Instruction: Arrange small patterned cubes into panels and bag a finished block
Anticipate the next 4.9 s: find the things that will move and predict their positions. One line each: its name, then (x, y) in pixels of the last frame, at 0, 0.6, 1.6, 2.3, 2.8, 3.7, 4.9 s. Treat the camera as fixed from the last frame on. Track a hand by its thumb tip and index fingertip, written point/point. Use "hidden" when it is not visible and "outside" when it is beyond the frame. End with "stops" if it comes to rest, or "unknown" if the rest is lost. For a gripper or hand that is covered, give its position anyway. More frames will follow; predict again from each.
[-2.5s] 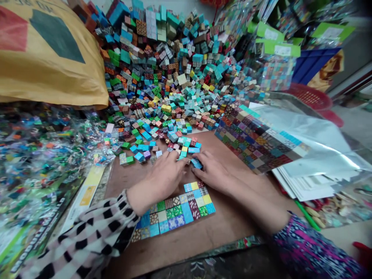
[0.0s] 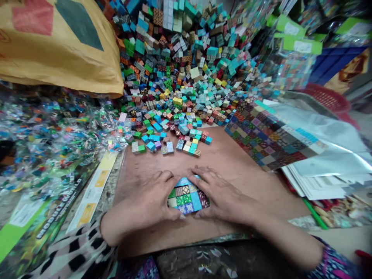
red, pink and blue cube strip: (205, 139) (205, 136) (177, 166) (170, 161) (173, 160) (175, 160) hidden
teal and yellow cube strip: (194, 146) (194, 146) (194, 146) (196, 151) (197, 156) hidden (193, 157)
left hand: (180, 212)/(184, 183) (179, 198)/(176, 173) (168, 171)/(173, 158) (168, 165)/(167, 160) (169, 166)/(168, 164) (169, 164)/(167, 165) unknown
right hand: (198, 222)/(186, 179) (203, 141)/(201, 132) (180, 168)/(174, 163) (210, 151)/(195, 144) (199, 161)/(193, 153) (185, 161)/(181, 159) (197, 168)/(191, 166)

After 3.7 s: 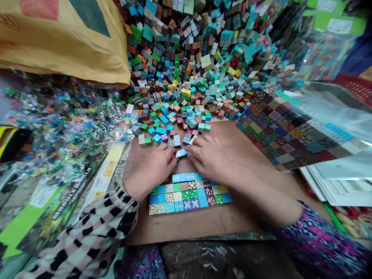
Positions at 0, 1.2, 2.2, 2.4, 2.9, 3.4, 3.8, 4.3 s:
red, pink and blue cube strip: (181, 153) hidden (165, 179) (165, 180) hidden hidden hidden hidden
teal and yellow cube strip: hidden (201, 151) (205, 152) (205, 152) (205, 152) (204, 152) (197, 153) (199, 170)
right hand: (192, 155)/(187, 152) (204, 163)/(197, 161) (210, 188)/(207, 174) (202, 215)/(202, 172) (198, 213)/(198, 179) (208, 156)/(203, 148) (202, 157)/(195, 153) (210, 171)/(197, 168)

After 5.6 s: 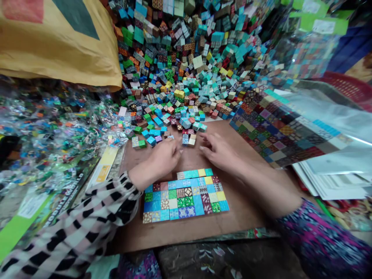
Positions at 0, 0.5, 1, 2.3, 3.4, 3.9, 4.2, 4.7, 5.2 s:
teal and black cube strip: hidden (199, 127) (197, 128) (201, 144) (197, 152) (186, 158) (179, 164) (167, 175) (169, 176)
left hand: (179, 151)/(183, 145) (183, 154)/(186, 146) (186, 146)/(183, 138) (194, 146)/(195, 147) (185, 154)/(185, 155) (179, 160)/(183, 155) unknown
right hand: (201, 147)/(196, 137) (191, 153)/(192, 145) (202, 136)/(193, 124) (203, 148)/(198, 143) (199, 156)/(192, 151) (197, 158)/(187, 154) (210, 156)/(203, 152) (210, 158)/(205, 155) (195, 226)/(188, 174)

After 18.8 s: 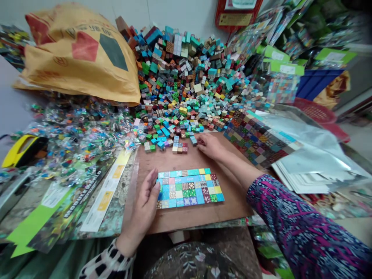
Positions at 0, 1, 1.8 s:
small reddish patterned cube: (199, 141) (214, 170) (212, 171)
right hand: (200, 145)/(197, 145) (217, 163)/(216, 168) (210, 178)/(210, 163)

